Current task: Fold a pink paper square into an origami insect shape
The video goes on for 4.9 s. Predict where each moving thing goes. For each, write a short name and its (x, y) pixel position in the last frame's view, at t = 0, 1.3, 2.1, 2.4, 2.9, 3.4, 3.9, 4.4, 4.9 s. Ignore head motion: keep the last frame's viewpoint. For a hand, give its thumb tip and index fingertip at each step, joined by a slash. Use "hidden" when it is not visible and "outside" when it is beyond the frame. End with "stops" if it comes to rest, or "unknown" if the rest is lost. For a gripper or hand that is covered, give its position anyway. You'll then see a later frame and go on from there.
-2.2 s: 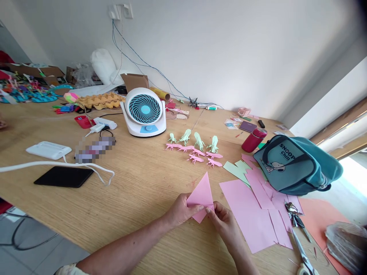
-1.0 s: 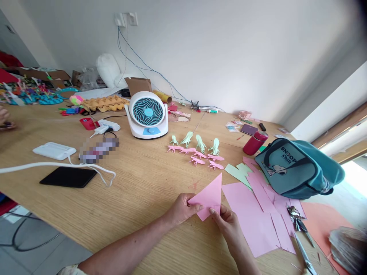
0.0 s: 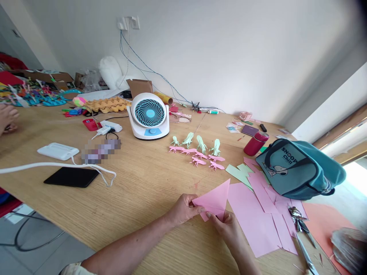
folded pink origami paper: (215, 199) (216, 199) (209, 203) (207, 204) (206, 204) stops
left hand: (210, 210)/(208, 209) (202, 197)/(194, 207) (209, 219)/(206, 214) (209, 222)/(209, 216) (209, 219)/(208, 214) (209, 215)/(207, 214) (210, 218)/(207, 215) (212, 220)/(210, 215) (210, 216)/(207, 215)
right hand: (205, 214)/(219, 225) (212, 211)/(213, 224) (206, 220)/(207, 229) (204, 222)/(209, 233) (205, 217)/(203, 221) (204, 220)/(203, 224) (203, 221)/(203, 225) (202, 221)/(204, 225) (206, 218)/(215, 231)

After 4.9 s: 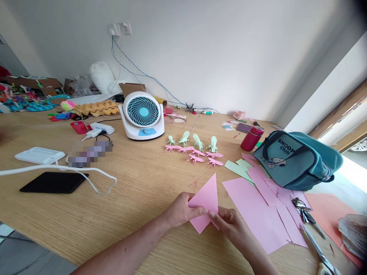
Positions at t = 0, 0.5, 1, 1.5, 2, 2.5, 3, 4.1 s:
folded pink origami paper: (205, 202) (203, 197) (204, 198) (209, 195) (211, 191) (210, 190) (212, 190) (202, 201)
left hand: (212, 212)/(209, 212) (210, 205)/(205, 206) (212, 209)/(208, 206) (197, 185)/(203, 202) (207, 201)/(203, 199) (204, 194)/(202, 195) (206, 199)/(204, 191) (212, 210)/(209, 205)
right hand: (209, 214)/(219, 229) (211, 212)/(212, 223) (214, 205)/(219, 223) (221, 199)/(223, 217) (222, 198)/(223, 216) (218, 201)/(216, 215) (215, 203)/(214, 210) (213, 205)/(212, 207)

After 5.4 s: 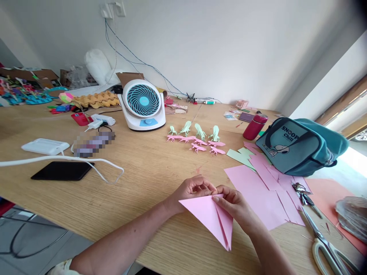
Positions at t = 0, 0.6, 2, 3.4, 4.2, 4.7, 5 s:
folded pink origami paper: (212, 216) (220, 228) (218, 230) (216, 223) stops
left hand: (214, 192)/(214, 193) (219, 211)/(217, 208) (209, 220)/(208, 220) (198, 241)/(209, 223) (197, 250)/(210, 224) (198, 249)/(209, 228) (198, 256)/(212, 229)
right hand: (215, 196)/(214, 198) (220, 203)/(218, 199) (227, 209)/(222, 201) (216, 252)/(203, 227) (216, 250)/(203, 235) (215, 252)/(204, 247) (215, 254)/(207, 251)

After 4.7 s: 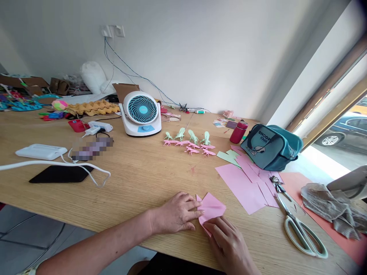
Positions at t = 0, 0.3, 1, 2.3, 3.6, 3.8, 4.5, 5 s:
left hand: (196, 232)/(204, 214) (196, 237)/(207, 214) (194, 241)/(207, 215) (196, 216)/(205, 214) (203, 209)/(203, 209) (202, 207)/(202, 209) (195, 211)/(204, 210) (195, 212)/(205, 211)
right hand: (210, 231)/(201, 228) (210, 231)/(203, 230) (212, 233)/(203, 227) (214, 223)/(207, 220) (215, 210)/(217, 203) (215, 210)/(217, 205) (215, 208)/(212, 203) (218, 223)/(212, 208)

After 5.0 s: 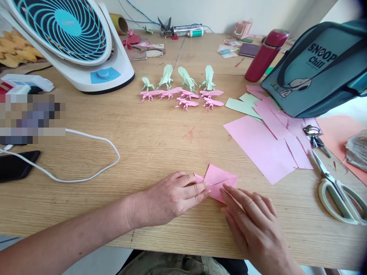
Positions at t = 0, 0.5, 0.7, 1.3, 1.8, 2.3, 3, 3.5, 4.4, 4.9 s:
left hand: (197, 199)/(211, 194) (196, 209)/(211, 194) (196, 209)/(211, 194) (195, 204)/(210, 193) (188, 198)/(204, 195) (194, 200)/(207, 196) (201, 229)/(217, 192) (201, 233)/(219, 194) stops
right hand: (231, 207)/(223, 192) (230, 206)/(223, 189) (229, 205)/(223, 188) (230, 204)/(224, 186) (229, 204)/(225, 187) (229, 203)/(225, 187) (230, 203)/(225, 187) (239, 217)/(233, 199) (235, 230)/(229, 210) (226, 225)/(221, 204)

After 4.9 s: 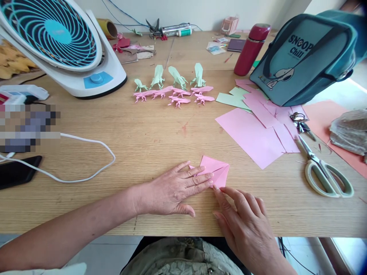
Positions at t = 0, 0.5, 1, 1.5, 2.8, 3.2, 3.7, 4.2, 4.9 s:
left hand: (199, 217)/(215, 183) (200, 220)/(215, 182) (199, 221)/(215, 180) (198, 221)/(214, 182) (209, 223)/(229, 192) (211, 231)/(228, 195) (211, 231)/(229, 186) (213, 238)/(228, 194) (217, 244)/(231, 188)
right hand: (220, 208)/(215, 190) (218, 198)/(217, 176) (224, 190)/(221, 170) (226, 187)/(219, 167) (232, 189)/(220, 167) stops

